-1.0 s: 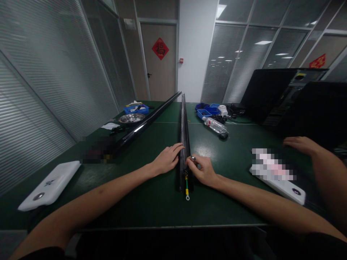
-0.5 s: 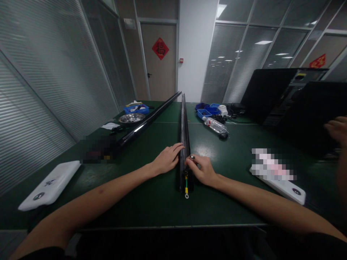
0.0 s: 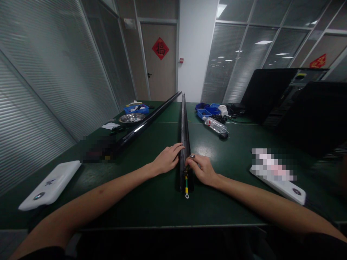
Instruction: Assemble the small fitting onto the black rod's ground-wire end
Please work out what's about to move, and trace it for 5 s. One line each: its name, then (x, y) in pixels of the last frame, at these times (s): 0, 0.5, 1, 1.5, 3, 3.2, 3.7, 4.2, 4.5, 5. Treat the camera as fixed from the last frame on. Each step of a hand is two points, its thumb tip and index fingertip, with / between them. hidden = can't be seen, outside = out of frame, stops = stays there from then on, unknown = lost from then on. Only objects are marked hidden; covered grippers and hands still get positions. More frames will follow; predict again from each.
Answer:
left hand: (172, 159)/(180, 151) (172, 160)/(181, 151) (170, 168)/(189, 165) (172, 170)/(189, 167) (171, 169)/(184, 175) (172, 169)/(183, 175) (172, 169)/(182, 175) (172, 172)/(184, 173) stops

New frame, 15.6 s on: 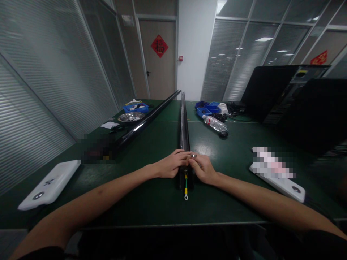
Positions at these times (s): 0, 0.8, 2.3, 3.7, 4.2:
left hand: (172, 170)/(185, 171) (171, 171)/(184, 172) (180, 171)/(181, 172) stops

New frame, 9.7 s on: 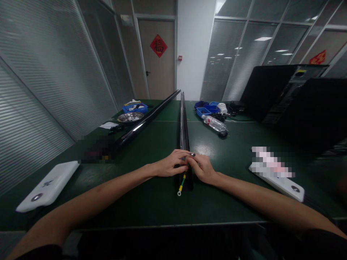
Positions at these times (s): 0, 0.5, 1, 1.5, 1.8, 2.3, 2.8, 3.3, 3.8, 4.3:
right hand: (183, 162)/(181, 168) (183, 163)/(181, 168) (182, 162)/(181, 168) (181, 163)/(182, 168) (182, 163)/(182, 168) (181, 165)/(183, 171) (180, 167)/(181, 172) (179, 169)/(181, 173) stops

